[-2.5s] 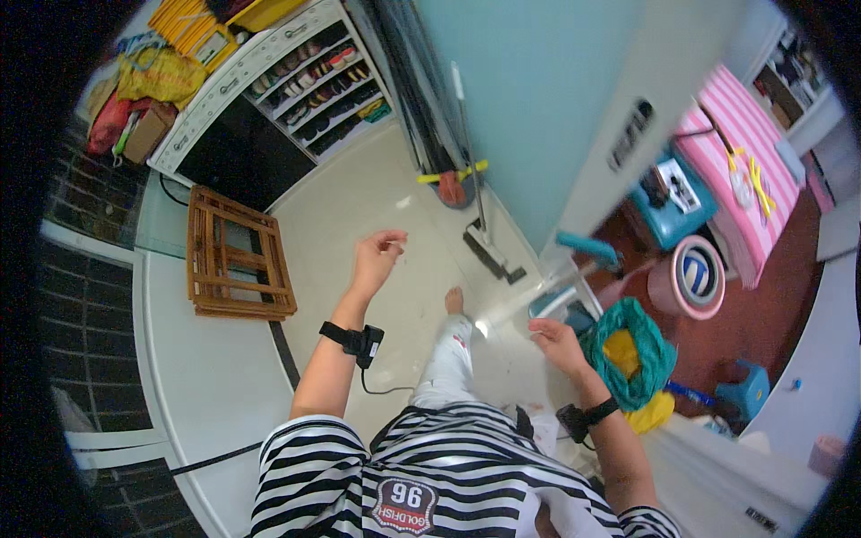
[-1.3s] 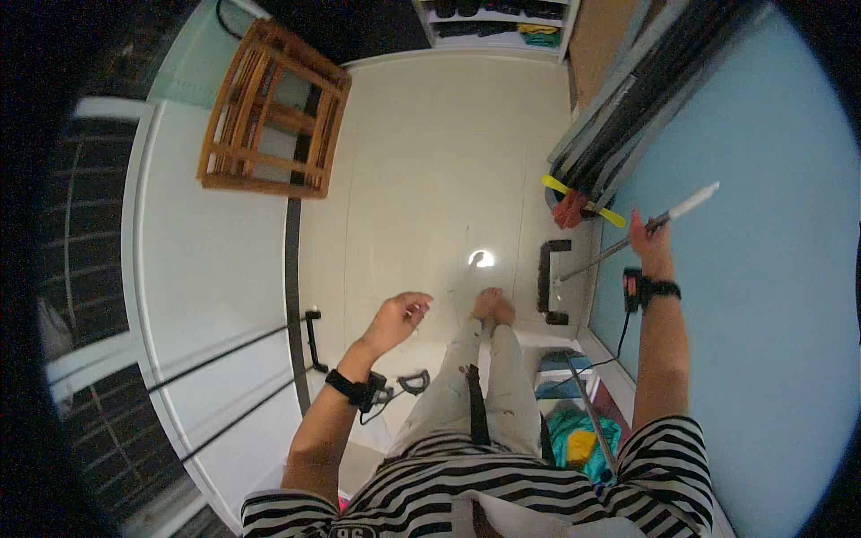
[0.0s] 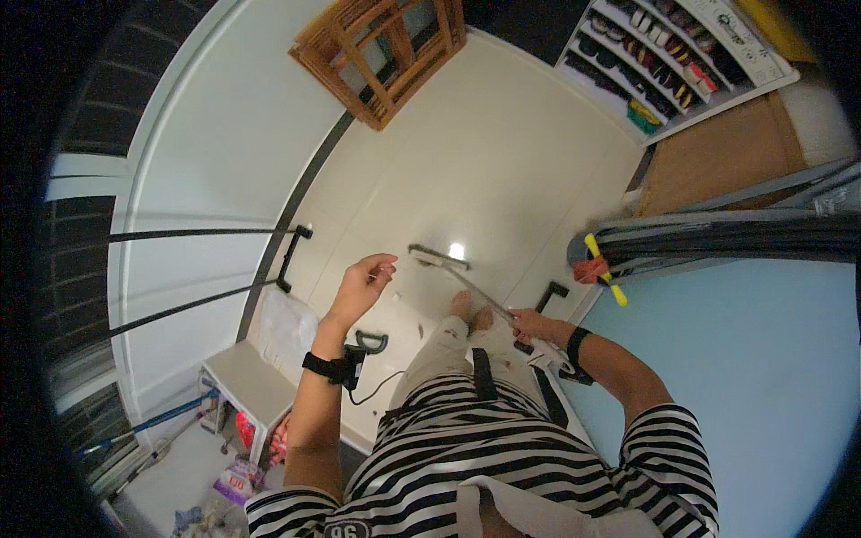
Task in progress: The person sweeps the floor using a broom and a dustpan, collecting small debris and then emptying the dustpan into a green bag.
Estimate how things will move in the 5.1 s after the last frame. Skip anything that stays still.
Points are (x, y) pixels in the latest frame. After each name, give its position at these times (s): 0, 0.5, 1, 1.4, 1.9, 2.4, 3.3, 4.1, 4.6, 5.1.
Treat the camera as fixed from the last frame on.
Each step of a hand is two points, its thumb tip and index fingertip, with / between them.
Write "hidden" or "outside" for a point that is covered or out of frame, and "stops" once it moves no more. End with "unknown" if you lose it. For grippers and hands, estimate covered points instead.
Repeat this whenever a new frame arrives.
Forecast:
broom with silver handle: (478, 293) (555, 191) (579, 111) (475, 122) (387, 157) (354, 173) (326, 197) (340, 217) (382, 271) (308, 273)
left hand: (390, 273)/(395, 262) (408, 182)/(414, 176) (422, 132)/(426, 122) (388, 162)/(389, 150) (345, 208)/(343, 205) (333, 211)/(331, 211) (372, 271)/(367, 271) (398, 303)/(390, 304) (401, 318)/(393, 325) (361, 343)/(364, 339)
right hand: (505, 321)/(504, 313) (560, 228)/(559, 237) (577, 121)/(575, 127) (489, 145)/(489, 150) (426, 153)/(424, 160) (386, 151)/(389, 156) (361, 160)/(357, 164) (372, 181)/(370, 183) (398, 261)/(403, 259) (329, 234)/(327, 239)

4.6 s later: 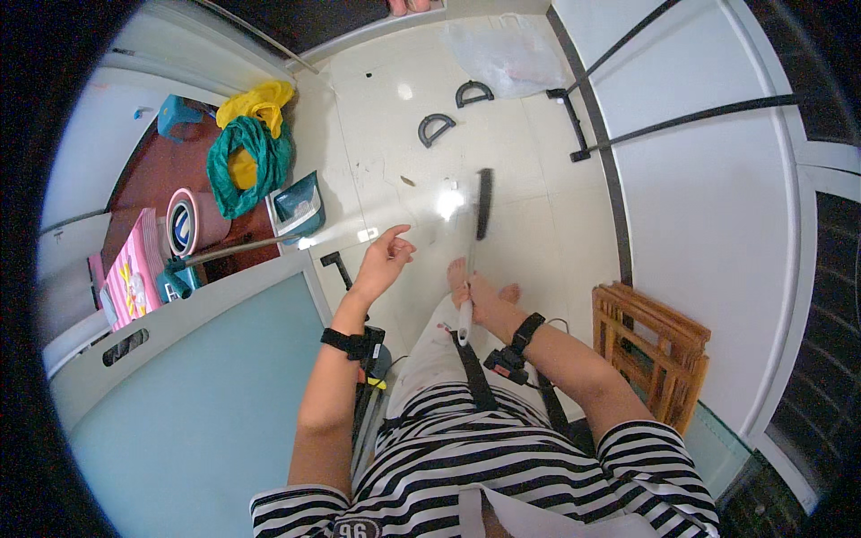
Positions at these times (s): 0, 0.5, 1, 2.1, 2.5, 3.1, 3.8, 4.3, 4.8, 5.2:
broom with silver handle: (472, 250) (540, 183) (552, 139) (459, 196) (426, 159) (387, 156) (400, 151) (405, 144) (435, 132) (475, 155)
black D-shaped plastic part: (435, 129) (435, 129) (435, 129) (435, 129) (435, 129) (435, 129) (476, 95) (475, 100) (563, 201) (567, 270)
black D-shaped plastic part: (474, 93) (474, 93) (474, 93) (474, 93) (474, 93) (474, 93) (480, 93) (477, 97) (569, 199) (573, 269)
left hand: (407, 250)/(409, 230) (416, 190)/(418, 194) (440, 141)/(443, 144) (400, 213)/(403, 208) (399, 204)/(400, 202) (440, 171)/(439, 169) (456, 158)/(452, 157) (453, 154)/(451, 155) (469, 163)/(469, 162) (496, 194)/(496, 196)
right hand: (467, 269)/(464, 276) (550, 241)/(550, 227) (558, 173)/(555, 170) (476, 228)/(472, 224) (460, 183)/(459, 184) (468, 132)/(469, 131) (493, 91)/(497, 87) (486, 96)/(492, 89) (559, 208)/(560, 213) (557, 285)/(561, 283)

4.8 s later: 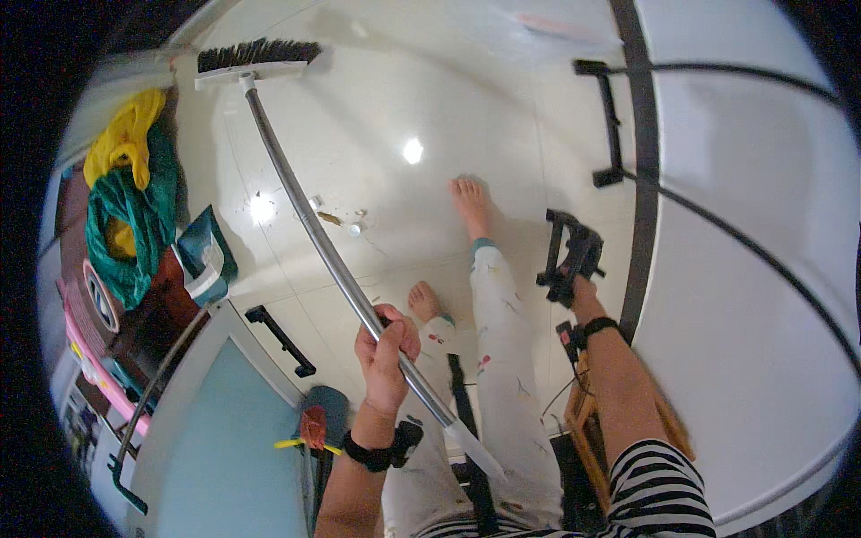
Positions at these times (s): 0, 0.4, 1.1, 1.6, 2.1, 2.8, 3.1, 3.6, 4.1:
broom with silver handle: (320, 239) (418, 256) (480, 296) (421, 285) (289, 214) (286, 72) (303, 68) (277, 51) hidden
black D-shaped plastic part: (568, 256) (553, 320) (546, 322) (549, 339) (549, 339) (549, 339) hidden hidden hidden
black D-shaped plastic part: (577, 253) (561, 321) (551, 321) (552, 338) (552, 338) (552, 338) hidden hidden hidden
translucent white plastic bag: (535, 27) (535, 27) (535, 27) (535, 27) (535, 27) (535, 27) outside (504, 36) (525, 16)
left hand: (397, 322)/(398, 316) (455, 338)/(455, 335) (495, 366)/(489, 362) (475, 394)/(477, 392) (375, 355)/(387, 357) (398, 137)/(404, 138) (412, 106)/(422, 115) (401, 102)/(413, 108) (129, 69)/(146, 77)
right hand: (560, 266)/(559, 270) (536, 342)/(543, 335) (538, 337)/(538, 335) (506, 383)/(495, 375) (502, 282)/(486, 283) outside outside (613, 78)/(618, 67) (665, 35)/(651, 6)

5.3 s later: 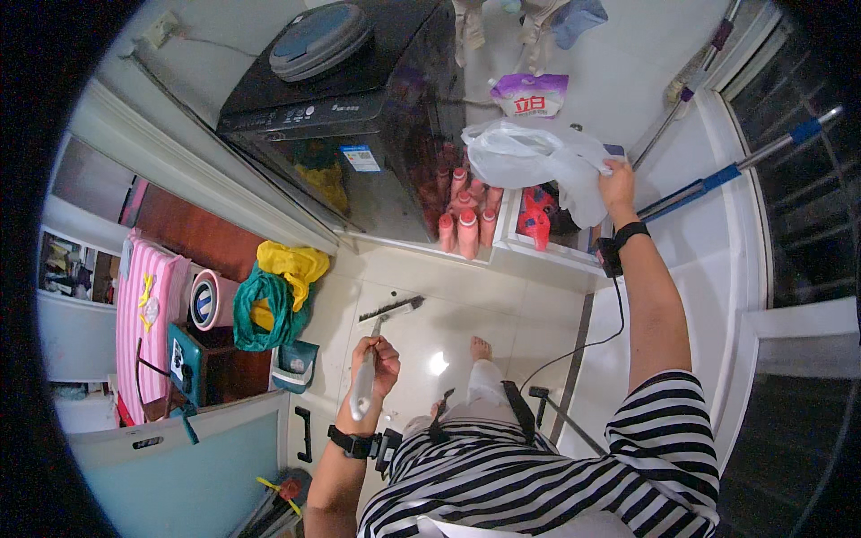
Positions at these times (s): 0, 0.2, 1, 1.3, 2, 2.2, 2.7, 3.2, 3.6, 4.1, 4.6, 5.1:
broom with silver handle: (373, 343) (380, 331) (377, 369) (434, 428) (536, 417) (540, 422) (536, 414) (535, 406) (549, 384) (555, 365) (519, 410) (469, 418)
translucent white plastic bag: (541, 159) (545, 164) (527, 213) stops
left hand: (374, 338)/(375, 345) (379, 335)/(380, 338) (385, 370)/(388, 379) (453, 437)/(457, 445) (451, 434)/(454, 428) (441, 431)/(444, 427) (438, 437)/(441, 434) (432, 429)/(436, 426) (437, 424)/(441, 421) (431, 423)/(435, 419) (415, 418)/(419, 415) (400, 423)/(403, 420)
right hand: (606, 171)/(607, 161) (583, 191)/(586, 177) (459, 370)/(453, 371) (442, 478)/(428, 477) (514, 453)/(526, 444) (527, 441)/(529, 435) (523, 454)/(520, 450) (534, 436)/(528, 434) (544, 408)/(546, 410) (550, 377)/(549, 387) (526, 456)/(528, 445) (473, 457)/(473, 453)

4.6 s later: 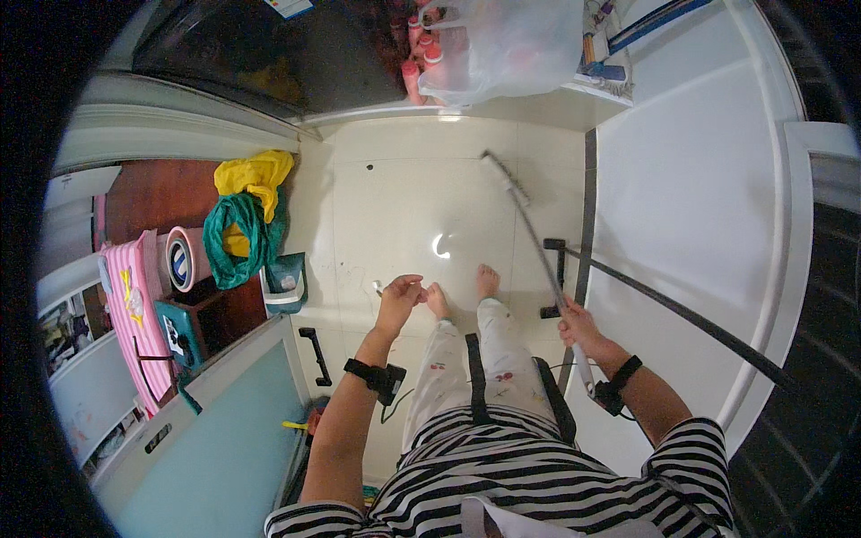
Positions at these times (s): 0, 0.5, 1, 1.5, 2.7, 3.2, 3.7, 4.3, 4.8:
broom with silver handle: (541, 253) (483, 276) (529, 249) (581, 213) (471, 235) (422, 206) (375, 164) (340, 219) (379, 257)
left hand: (417, 285)/(421, 281) (401, 297)/(405, 293) (415, 285)/(419, 281) (447, 282)/(449, 278) (399, 298)/(403, 292) (370, 300)/(374, 294) (345, 320)/(348, 314) (338, 350)/(340, 344) (327, 340)/(330, 332)
right hand: (561, 309)/(560, 296) (498, 323)/(496, 318) (540, 332)/(543, 317) (597, 256)/(593, 250) (512, 287)/(509, 268) (463, 243)/(463, 229) (400, 185)/(401, 176) (386, 239)/(383, 227) (428, 275)/(423, 264)

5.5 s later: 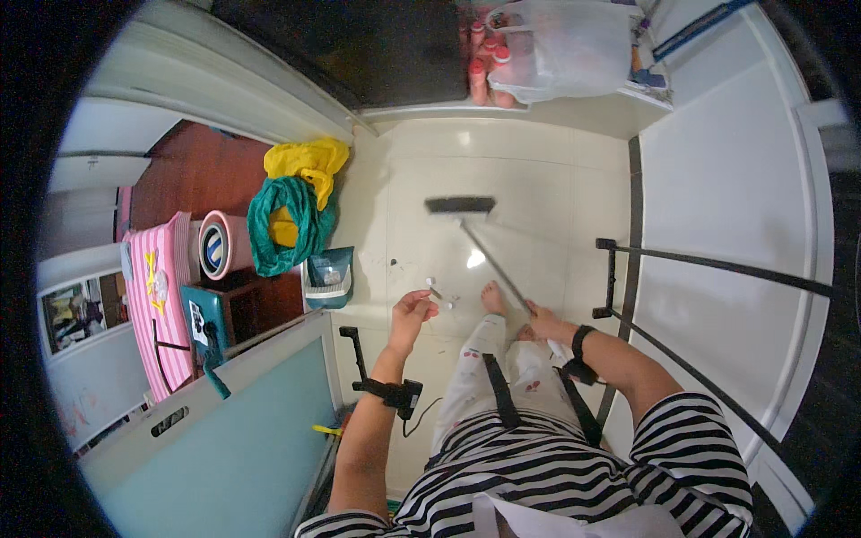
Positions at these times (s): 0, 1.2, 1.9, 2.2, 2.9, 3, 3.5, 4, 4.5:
broom with silver handle: (496, 268) (503, 319) (578, 377) (602, 411) (623, 413) (621, 400) (634, 292) (621, 275) (602, 355)
black two-pole rack frame: (686, 312) (686, 312) (686, 312) (686, 312) (750, 312) (752, 293) (703, 163) (695, 150) (715, 152)
left hand: (426, 300)/(431, 293) (440, 343)/(444, 336) (610, 351)/(622, 335) (723, 381)/(744, 344) (768, 304)/(751, 317) (762, 294)/(744, 309) (703, 184)/(690, 194) (696, 151)/(678, 165) (726, 151)/(711, 166)
right hand: (529, 315)/(525, 299) (519, 370)/(514, 359) (582, 423)/(577, 411) (594, 451)/(596, 437) (613, 457)/(610, 450) (609, 452)/(611, 439) (626, 345)/(626, 331) (613, 325)/(614, 315) (588, 414)/(589, 404)

